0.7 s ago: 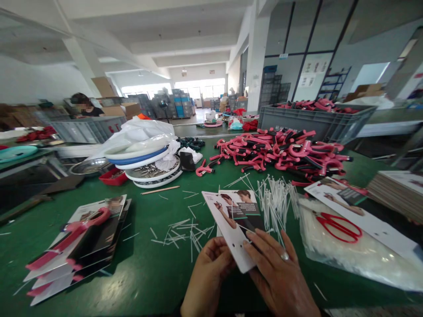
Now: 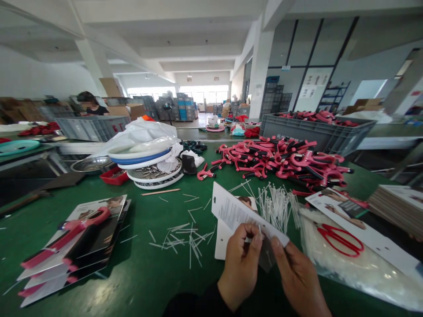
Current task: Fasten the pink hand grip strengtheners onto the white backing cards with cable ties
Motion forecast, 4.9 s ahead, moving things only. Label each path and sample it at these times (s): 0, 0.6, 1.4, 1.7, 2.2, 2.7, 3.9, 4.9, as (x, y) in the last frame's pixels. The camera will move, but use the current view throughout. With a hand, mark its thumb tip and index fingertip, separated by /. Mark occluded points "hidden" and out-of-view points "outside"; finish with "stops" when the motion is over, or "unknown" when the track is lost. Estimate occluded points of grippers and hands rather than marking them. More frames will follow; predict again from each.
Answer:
white printed backing card: (246, 218) (244, 220) (240, 222) (225, 227) (217, 231) (228, 225) (241, 216) (249, 236)
pink hand grip strengthener: hidden hidden hidden hidden hidden hidden (254, 167) (233, 197)
white cable tie: (252, 235) (247, 239) (232, 236) (215, 243) (196, 253) (239, 240) hidden (259, 239)
left hand: (260, 235)/(261, 239) (257, 238)/(255, 246) (250, 235)/(247, 242) (225, 238)/(226, 242) (206, 246)/(205, 252) (202, 221)/(202, 226) (222, 233)/(225, 219) (229, 197)/(238, 207)
right hand: (271, 243)/(263, 231) (266, 250)/(258, 234) (255, 261)/(250, 241) (247, 264)/(235, 245) (236, 260)/(221, 250) (252, 253)/(243, 242) (250, 170)/(251, 167) (256, 193)/(256, 195)

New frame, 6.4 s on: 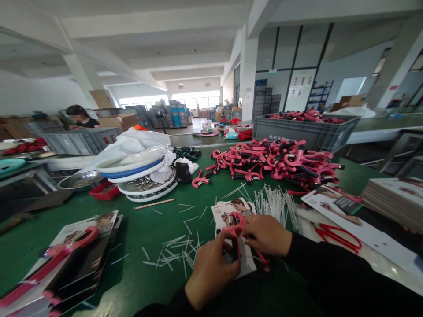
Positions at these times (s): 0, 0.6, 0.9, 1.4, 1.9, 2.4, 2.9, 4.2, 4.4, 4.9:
pink hand grip strengthener: (238, 230) (235, 230) (236, 230) (235, 231) (235, 230) (237, 233) (235, 236) (244, 237) (243, 237) (240, 239)
left hand: (237, 261)/(235, 238) (234, 213)/(234, 212) (234, 219)/(240, 217) (234, 220)/(240, 218) (236, 221)/(239, 218) (237, 222)/(241, 223) (237, 246)/(232, 232) (244, 235)/(238, 231) (243, 234)/(236, 227) (228, 259)/(227, 255)
right hand: (247, 239)/(244, 239) (237, 224)/(239, 231) (237, 219)/(237, 227) (237, 219)/(237, 228) (236, 223)/(238, 231) (239, 227)/(237, 229) (244, 237)/(236, 238) (252, 251)/(249, 260) (258, 248)/(251, 249) (262, 270)/(261, 274)

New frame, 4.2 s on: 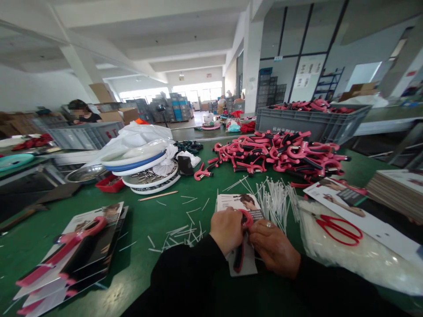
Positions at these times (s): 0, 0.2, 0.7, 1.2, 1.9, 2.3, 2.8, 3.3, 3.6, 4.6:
white cable tie: hidden hidden hidden (236, 239) (242, 248) (241, 248) (239, 249) (243, 246) (247, 251) (268, 256)
left hand: (245, 225)/(240, 222) (245, 224)/(238, 218) (229, 248)/(229, 244) (231, 243)/(235, 241) (234, 247)/(241, 248) (234, 247)/(242, 247) (237, 248)/(244, 249) (243, 248)/(244, 252) (243, 255)/(246, 254) (264, 261)/(262, 257)
right hand: (253, 240)/(250, 248) (259, 237)/(252, 238) (262, 258)/(262, 262) (245, 257)/(243, 257) (240, 251)/(242, 255) (240, 250)/(244, 257) (237, 251)/(246, 257) (248, 252)/(244, 253) (254, 254)/(252, 260) (276, 253)/(275, 260)

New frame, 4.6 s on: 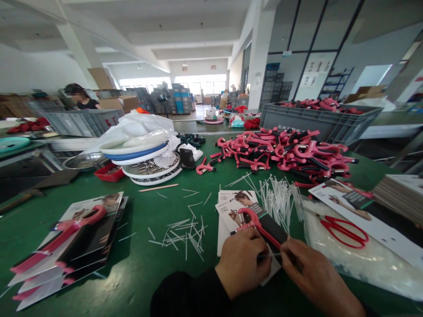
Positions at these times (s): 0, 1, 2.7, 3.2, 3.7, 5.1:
pink hand grip strengthener: (253, 225) (253, 225) (245, 225) stops
red scissors: (342, 230) (342, 230) hidden (334, 234) (332, 235) (266, 233)
left hand: (268, 260)/(266, 255) (270, 264)/(270, 255) (233, 248)/(239, 231) (244, 249)/(242, 243) (239, 237)/(240, 246) (238, 242)/(237, 249)
right hand: (280, 252)/(279, 259) (275, 258)/(273, 265) unknown

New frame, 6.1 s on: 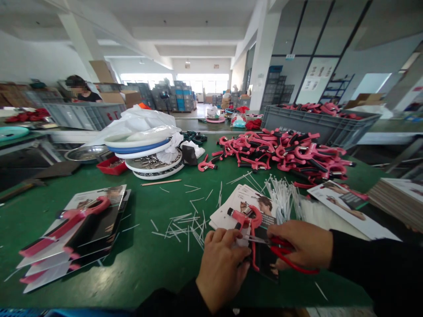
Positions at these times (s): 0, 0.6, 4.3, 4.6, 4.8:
white printed backing card: (251, 232) (254, 232) (95, 207) stops
pink hand grip strengthener: (246, 220) (247, 221) (78, 210) stops
red scissors: (279, 247) (269, 251) hidden hidden hidden
left hand: (248, 265)/(254, 257) (237, 250)/(244, 253) (230, 230)/(221, 205) (234, 232)/(226, 205) (239, 234)/(234, 210)
right hand: (280, 265)/(274, 244) (273, 243)/(265, 239) (249, 168)/(251, 164) unknown

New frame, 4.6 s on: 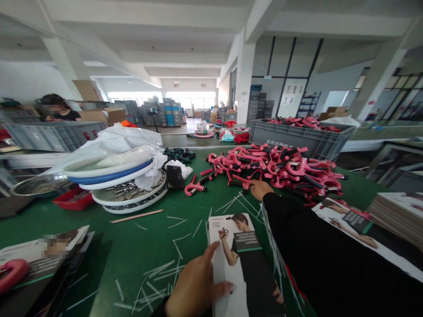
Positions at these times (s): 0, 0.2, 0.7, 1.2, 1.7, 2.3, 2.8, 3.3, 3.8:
pink hand grip strengthener: (240, 181) (237, 181) (238, 176) (211, 215) (202, 236) (193, 254) (193, 260) stops
white printed backing card: (242, 262) (242, 262) (242, 262) (242, 262) (242, 262) (242, 262) (242, 262) (260, 287) (246, 274)
white cable tie: hidden hidden hidden hidden (272, 210) (286, 202) (301, 218) (313, 267) (315, 290)
left hand: (229, 287)/(218, 243) (236, 292)/(228, 249) (219, 277)/(212, 242) (215, 244)/(214, 237) (198, 242)/(196, 237) (243, 278)/(221, 261) (236, 258)/(222, 262) (250, 293)/(235, 266) (247, 297)/(217, 264)

